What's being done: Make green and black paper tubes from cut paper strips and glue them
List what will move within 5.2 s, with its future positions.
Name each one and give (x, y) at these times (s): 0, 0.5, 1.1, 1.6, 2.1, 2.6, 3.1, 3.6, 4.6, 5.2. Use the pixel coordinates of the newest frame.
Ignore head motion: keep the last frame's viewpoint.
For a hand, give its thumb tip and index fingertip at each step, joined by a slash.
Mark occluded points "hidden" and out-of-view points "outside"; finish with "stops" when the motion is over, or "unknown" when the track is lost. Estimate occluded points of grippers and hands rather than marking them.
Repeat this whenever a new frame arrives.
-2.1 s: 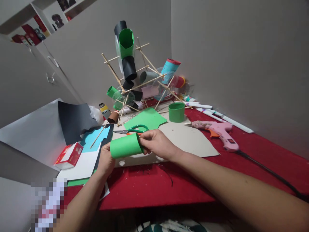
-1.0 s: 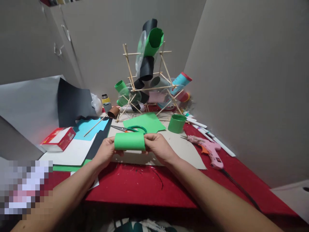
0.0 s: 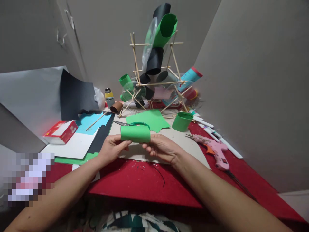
rolled green paper strip: (136, 133) (130, 131) (136, 133) (135, 133) (134, 133) (139, 131) (150, 123) (145, 128) (134, 135) (133, 134)
left hand: (131, 141)/(131, 146) (129, 136)/(129, 138) (127, 133)/(130, 137) (127, 133)/(128, 139) (128, 134)/(130, 138) (121, 129)/(124, 132) (118, 128)/(122, 130) (117, 129)/(121, 132) (130, 135)/(133, 143) (130, 134)/(132, 138)
right hand: (141, 139)/(141, 141) (139, 136)/(141, 139) (142, 132)/(148, 140) (140, 135)/(145, 140) (142, 131)/(143, 140) (146, 129)/(152, 136) (159, 124)/(163, 126) (154, 127)/(157, 132) (144, 133)/(146, 142) (151, 122)/(147, 131)

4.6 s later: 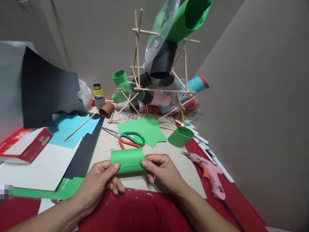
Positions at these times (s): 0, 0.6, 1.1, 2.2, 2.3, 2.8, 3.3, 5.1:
rolled green paper strip: (127, 161) (126, 159) (126, 159) (125, 152) (126, 154) (134, 179) (137, 179) (130, 181)
left hand: (122, 164)/(125, 170) (122, 161)/(123, 162) (122, 162)/(125, 165) (114, 156)/(111, 158) (114, 157)/(111, 160) (118, 159)/(116, 171) (127, 177)/(128, 171) (118, 174)/(126, 172)
right hand: (141, 162)/(142, 172) (154, 153)/(145, 160) (142, 165)/(138, 168) (161, 151)/(153, 147) (157, 155)/(153, 144) (148, 171)/(136, 169) (137, 175)/(132, 170) (143, 167)/(138, 156)

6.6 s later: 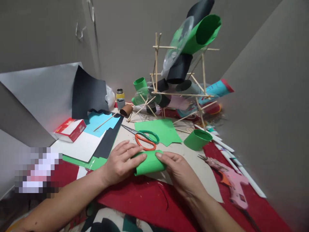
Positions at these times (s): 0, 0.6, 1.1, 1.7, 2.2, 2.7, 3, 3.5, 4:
rolled green paper strip: (151, 163) (168, 143) (170, 139) (159, 145) (153, 144) (155, 143) (151, 139) (153, 141) (150, 138)
right hand: (157, 154)/(154, 160) (180, 143)/(179, 151) (190, 140)/(183, 138) (170, 148)/(161, 152) (169, 147)/(165, 154) (169, 155)/(165, 156) (196, 159)/(193, 151) (202, 163)/(204, 156) (180, 151)/(179, 144)

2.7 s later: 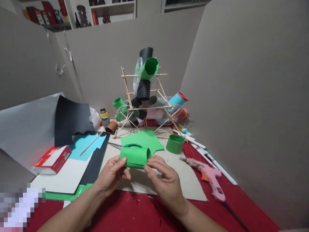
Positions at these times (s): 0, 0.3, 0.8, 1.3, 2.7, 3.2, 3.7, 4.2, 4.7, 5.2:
rolled green paper strip: (135, 157) (132, 154) (134, 156) (132, 154) (130, 159) (128, 155) (130, 158) (135, 159) stops
pink hot glue gun: (208, 171) (208, 171) (208, 171) (208, 171) (228, 175) (214, 169) (175, 171) (152, 174) (150, 178) (149, 180)
left hand: (128, 158)/(130, 161) (121, 156)/(119, 157) (123, 157)/(121, 159) (128, 155)/(129, 156) (128, 159)/(128, 160) (129, 161)/(130, 159) (129, 161)/(130, 164) (133, 162)/(135, 161) (134, 162)/(136, 158) (134, 163)/(137, 158)
right hand: (146, 167)/(144, 168) (165, 166)/(159, 160) (167, 169)/(164, 163) (154, 161)/(151, 155) (217, 189)/(222, 182) (194, 184)/(196, 173) (160, 179)/(156, 174) (146, 179)/(141, 174) (144, 182)/(149, 187) (143, 182)/(148, 188)

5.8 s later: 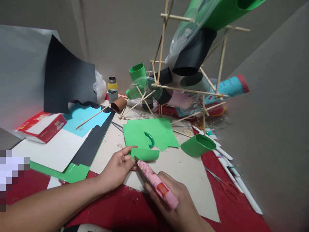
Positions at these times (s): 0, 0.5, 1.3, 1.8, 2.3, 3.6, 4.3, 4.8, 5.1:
pink hot glue gun: (157, 182) (160, 182) (167, 181) (175, 178) (176, 177) (176, 178) (169, 179) (217, 190) (220, 195)
left hand: (141, 158)/(144, 149) (141, 157)/(138, 147) (140, 155)/(136, 145) (140, 155)/(135, 145) (138, 154)/(134, 144) (138, 155)/(133, 144) (138, 156)/(133, 143) (136, 154)/(130, 140) (132, 156)/(129, 140)
right hand: (148, 183)/(152, 190) (152, 184)/(153, 189) (157, 183)/(158, 186) (164, 181)/(161, 178) (166, 179)/(163, 176) (167, 179)/(161, 173) (160, 180)/(156, 181) (208, 191)/(210, 186) (223, 207)/(228, 196)

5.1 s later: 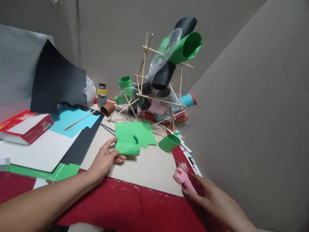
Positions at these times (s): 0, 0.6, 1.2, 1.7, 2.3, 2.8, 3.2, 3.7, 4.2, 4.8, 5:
rolled green paper strip: (127, 148) (126, 148) (128, 149) (128, 152) (128, 151) (129, 151) (130, 150) (137, 154) (138, 156) stops
left hand: (122, 151)/(118, 139) (118, 154)/(117, 140) (119, 153)/(118, 139) (120, 154)/(120, 140) (121, 153)/(120, 141) (124, 149)/(122, 142) (123, 148)/(122, 146) (130, 153)/(129, 149) (133, 154)/(131, 156) (133, 157)/(129, 165) (133, 157)/(128, 165)
right hand: (185, 185)/(189, 178) (131, 131)/(131, 129) (139, 139)/(135, 139) (144, 154)/(136, 151) (144, 156)/(136, 153) (144, 157)/(136, 154) (149, 161)/(140, 151) (149, 159)/(149, 174) (147, 162)/(144, 170) (147, 163)/(148, 175) (146, 165)/(140, 166)

